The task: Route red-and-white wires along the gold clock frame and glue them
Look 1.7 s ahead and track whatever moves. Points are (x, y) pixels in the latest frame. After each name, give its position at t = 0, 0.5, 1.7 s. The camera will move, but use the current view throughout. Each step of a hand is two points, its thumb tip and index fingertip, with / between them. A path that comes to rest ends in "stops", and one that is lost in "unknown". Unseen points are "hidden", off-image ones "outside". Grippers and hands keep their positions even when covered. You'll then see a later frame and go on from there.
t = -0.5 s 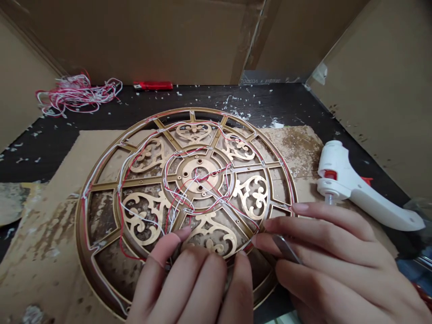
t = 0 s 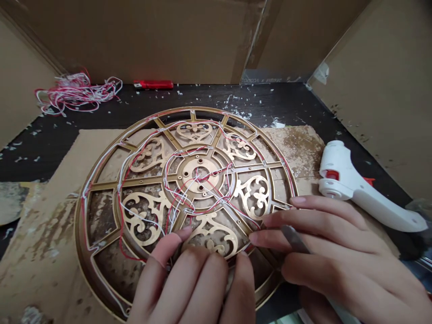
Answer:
metal tweezers: (301, 248) (298, 252) (346, 270)
left hand: (219, 280)/(244, 257) (235, 287)/(247, 261) unknown
right hand: (304, 269)/(275, 271) (300, 262)/(277, 270) (296, 225)/(300, 239)

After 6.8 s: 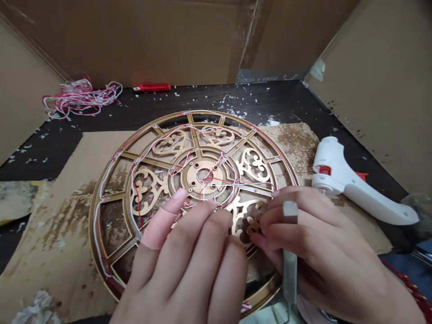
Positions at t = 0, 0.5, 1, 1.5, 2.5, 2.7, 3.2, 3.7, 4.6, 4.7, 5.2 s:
red-and-white wire pair: (204, 197) (203, 202) (203, 202) (203, 225) (199, 217) (200, 224) (200, 207) (201, 210) (201, 239) (199, 241) (193, 246)
left hand: (219, 265)/(234, 243) (234, 285)/(237, 264) (222, 275)/(235, 263) (242, 294)/(245, 276) (222, 274)/(233, 267) (219, 286)/(230, 274) (215, 269)/(227, 253) (219, 275)/(223, 262) (173, 306)/(188, 282) (167, 304)/(185, 282) (130, 323)/(150, 277)
right hand: (266, 240)/(262, 246) (263, 244)/(264, 250) (263, 242)/(264, 248) (265, 243)/(266, 253) (262, 242)/(268, 253) (263, 244)/(268, 254) (264, 243)/(266, 252) (264, 243)/(263, 250) (269, 248)/(264, 254) (268, 247)/(263, 254) (271, 241)/(258, 250)

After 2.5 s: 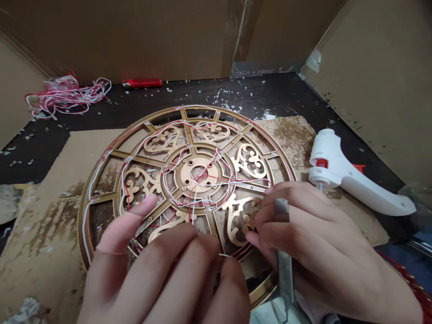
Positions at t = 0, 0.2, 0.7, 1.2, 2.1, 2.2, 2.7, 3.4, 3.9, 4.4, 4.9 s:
red-and-white wire pair: (193, 216) (195, 223) (195, 206) (195, 209) (197, 238) (196, 239) (188, 245) (195, 232) (200, 237) (202, 244) (204, 249)
left hand: (218, 273)/(229, 266) (215, 285)/(225, 273) (211, 269)/(223, 251) (215, 274)/(218, 260) (168, 307)/(184, 282) (162, 305)/(181, 282) outside/(144, 279) (183, 276)/(197, 247) (185, 281)/(205, 267) (190, 294)/(206, 275) (184, 300)/(201, 275)
right hand: (259, 239)/(264, 250) (259, 241)/(264, 251) (260, 240)/(262, 249) (260, 239)/(259, 247) (265, 244)/(261, 252) (265, 243)/(259, 251) (268, 237)/(255, 248) (270, 237)/(255, 248) (263, 236)/(253, 247) (258, 277)/(254, 262) (265, 234)/(256, 248)

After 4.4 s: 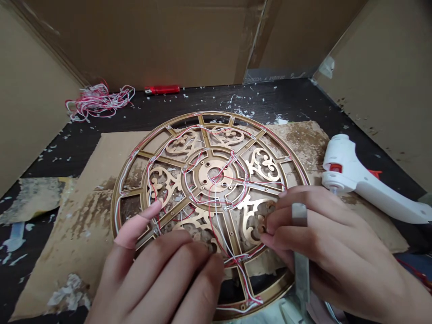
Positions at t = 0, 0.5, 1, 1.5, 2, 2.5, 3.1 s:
metal tweezers: (301, 263) (300, 261) (317, 278) (288, 278) (260, 277) (268, 272) (275, 280)
red-and-white wire pair: (219, 238) (222, 241) (230, 253) (226, 241) (222, 239) stops
left hand: (210, 281)/(224, 266) (206, 285)/(220, 265) (216, 287)/(225, 283) (210, 277)/(220, 265) (206, 274)/(219, 267) (198, 273)/(215, 270) (202, 276)/(212, 275)
right hand: (274, 270)/(269, 257) (279, 232)/(271, 243) (260, 253)/(292, 271) (248, 256)/(263, 280) (236, 245)/(242, 265) (245, 248)/(240, 252) (248, 260)/(244, 266)

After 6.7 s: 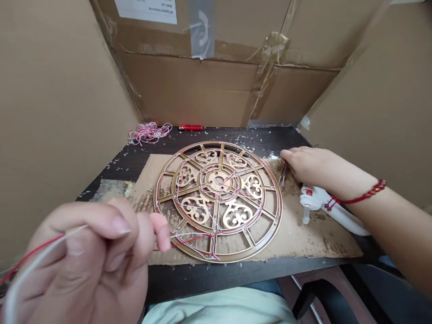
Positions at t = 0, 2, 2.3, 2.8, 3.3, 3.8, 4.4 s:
red-and-white wire pair: hidden hidden (224, 255) (218, 237) (209, 222) (206, 215) (207, 214)

